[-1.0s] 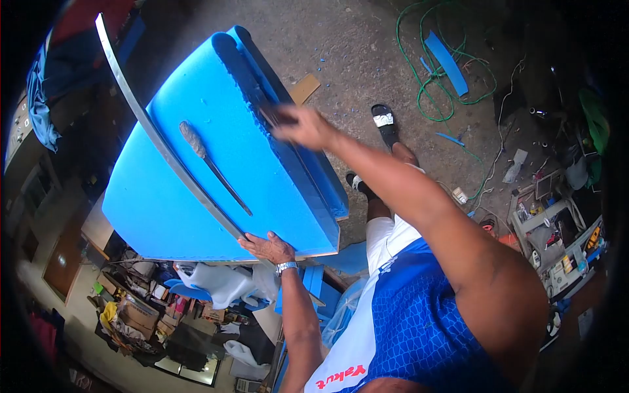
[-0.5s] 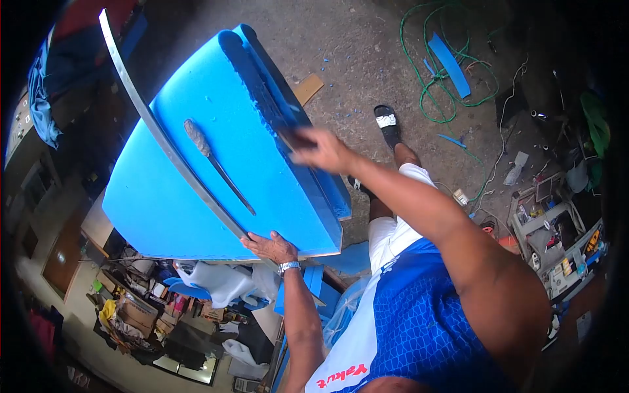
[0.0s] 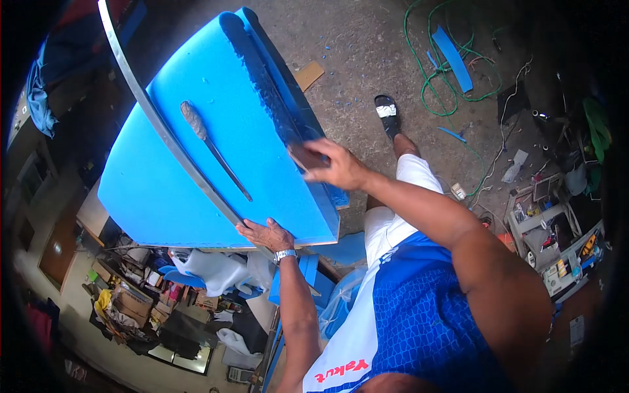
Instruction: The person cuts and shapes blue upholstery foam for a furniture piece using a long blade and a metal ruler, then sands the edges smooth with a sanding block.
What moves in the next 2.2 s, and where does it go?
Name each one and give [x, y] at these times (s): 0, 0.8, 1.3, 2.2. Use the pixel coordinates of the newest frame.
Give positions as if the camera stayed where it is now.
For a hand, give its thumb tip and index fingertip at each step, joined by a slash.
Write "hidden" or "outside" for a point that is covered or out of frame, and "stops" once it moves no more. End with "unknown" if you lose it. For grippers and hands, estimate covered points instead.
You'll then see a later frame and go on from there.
brown sanding block: [306, 157] [305, 157] [339, 134] [242, 43]
right hand: [297, 163]/[298, 126] [305, 176]/[302, 141] [349, 146]/[331, 123] [263, 41]/[236, 54]

